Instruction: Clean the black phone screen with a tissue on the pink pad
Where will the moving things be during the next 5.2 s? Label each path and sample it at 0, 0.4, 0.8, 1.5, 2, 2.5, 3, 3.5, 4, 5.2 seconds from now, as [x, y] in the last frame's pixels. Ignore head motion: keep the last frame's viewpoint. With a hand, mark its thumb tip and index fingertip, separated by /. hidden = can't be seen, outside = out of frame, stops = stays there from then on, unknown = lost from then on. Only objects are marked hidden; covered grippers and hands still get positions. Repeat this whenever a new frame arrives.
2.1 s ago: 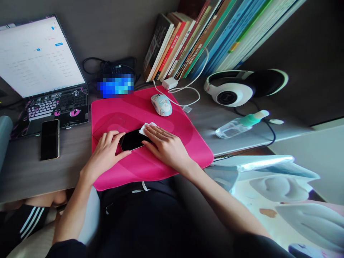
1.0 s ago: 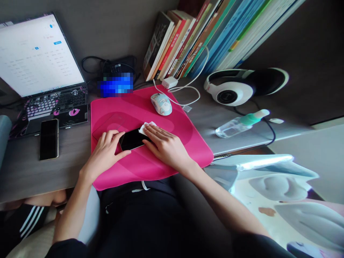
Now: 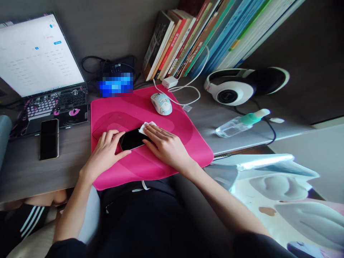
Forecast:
white tissue: [146, 128] [146, 128] [145, 128] [146, 128] [146, 128] [146, 128] [146, 129] [147, 132] [148, 134] [145, 128]

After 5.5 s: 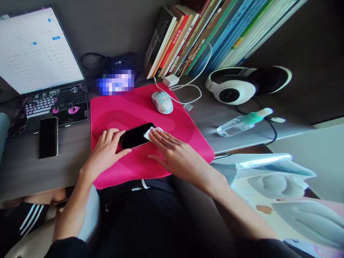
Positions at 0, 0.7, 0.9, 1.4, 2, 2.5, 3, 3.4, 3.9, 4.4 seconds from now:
white tissue: [152, 133] [137, 127] [135, 128] [132, 140] [126, 141] [121, 135] [121, 142] [138, 137] [142, 123] [143, 124]
left hand: [130, 149]/[127, 131] [130, 151]/[127, 132] [129, 150]/[125, 133] [128, 150]/[126, 133] [127, 150]/[123, 126] [123, 149]/[122, 125] [122, 148]/[123, 127] [128, 150]/[126, 131] stops
right hand: [149, 154]/[146, 134] [134, 151]/[133, 127] [132, 152]/[131, 129] [131, 166]/[128, 141] [124, 169]/[122, 143] [117, 161]/[114, 140] [124, 171]/[119, 147] [141, 155]/[132, 140] [143, 141]/[138, 122] [142, 141]/[140, 123]

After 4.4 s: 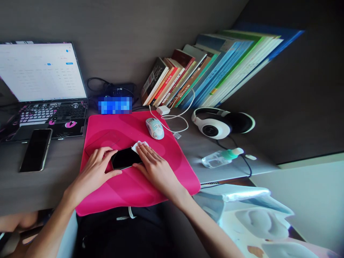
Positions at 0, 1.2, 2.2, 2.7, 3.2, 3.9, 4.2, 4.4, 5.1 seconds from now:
white tissue: [138, 146] [158, 144] [161, 146] [164, 145] [161, 147] stops
left hand: [120, 170]/[119, 151] [118, 172]/[115, 147] [120, 170]/[122, 150] [118, 170]/[119, 148] [125, 170]/[128, 155] [147, 148]/[143, 139] [127, 137]/[133, 132] [128, 140]/[135, 134] [136, 138]/[134, 139]
right hand: [134, 164]/[134, 145] [169, 154]/[156, 143] [157, 157]/[153, 154] [156, 155]/[155, 160] [165, 145]/[165, 150] [160, 144]/[160, 148] [158, 145]/[157, 148] [155, 146]/[153, 149] [152, 149]/[150, 150]

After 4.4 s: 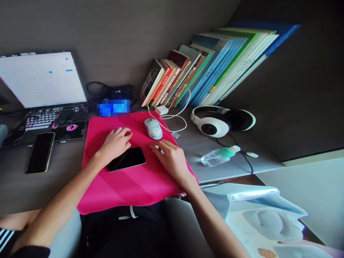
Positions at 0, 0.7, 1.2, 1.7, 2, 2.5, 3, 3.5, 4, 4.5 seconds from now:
white tissue: [158, 149] [158, 149] [159, 144] [162, 145] [163, 149] [166, 140] [146, 143] [144, 146] [150, 151] [150, 150]
left hand: [127, 142]/[134, 136] [134, 140]/[133, 140] [150, 150]/[149, 146] [147, 145]/[147, 145] [140, 140]/[141, 142] [141, 139]/[139, 140] [148, 145]/[147, 145] [148, 145]/[145, 133] [144, 148]/[146, 151] [150, 154]/[150, 147]
right hand: [152, 146]/[151, 149] [149, 149]/[148, 151] [151, 147]/[149, 152] [156, 146]/[144, 149] [162, 148]/[160, 144] [171, 141]/[167, 140] [154, 146]/[151, 143] [152, 146]/[150, 144] [153, 147]/[155, 143] [157, 145]/[150, 139]

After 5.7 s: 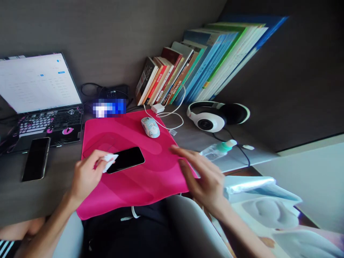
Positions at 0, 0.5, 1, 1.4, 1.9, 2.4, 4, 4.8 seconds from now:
white tissue: [109, 161] [87, 156] [83, 154] [83, 156] [84, 156] [84, 155] [108, 169] [134, 159]
clear spray bottle with green cap: [219, 150] [217, 149] [188, 161] [150, 154] hidden hidden [201, 146] [201, 146]
left hand: [105, 158]/[109, 156] [85, 156]/[84, 152] [84, 155]/[81, 148] [84, 152]/[82, 151] [84, 152]/[82, 151] [85, 152]/[83, 150] [107, 164]/[107, 164] [120, 174]/[118, 158]
right hand: [177, 162]/[171, 147] [199, 150]/[229, 133] [189, 164]/[189, 131] [148, 163]/[139, 141] [137, 164]/[122, 153] [139, 163]/[124, 152] [191, 147]/[227, 129] [144, 168]/[131, 160]

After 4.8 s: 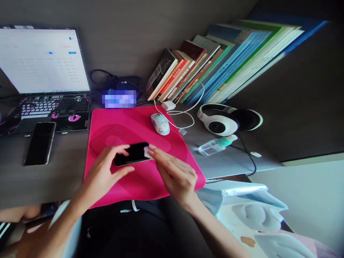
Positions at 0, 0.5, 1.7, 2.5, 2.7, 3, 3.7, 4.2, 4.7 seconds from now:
white tissue: [148, 152] [144, 151] [142, 143] [136, 151] [135, 155] [129, 145] [123, 147] [116, 151] [116, 155]
left hand: [131, 166]/[129, 149] [123, 164]/[120, 146] [123, 164]/[118, 147] [124, 165]/[119, 147] [123, 165]/[120, 148] [122, 163]/[120, 148] [120, 164]/[120, 147] [116, 162]/[117, 148] [115, 161]/[116, 148]
right hand: [157, 162]/[147, 153] [147, 168]/[141, 148] [145, 158]/[141, 141] [137, 171]/[133, 151] [137, 174]/[132, 154] [130, 163]/[127, 146] [124, 165]/[121, 148] [120, 168]/[115, 152] [120, 173]/[114, 157]

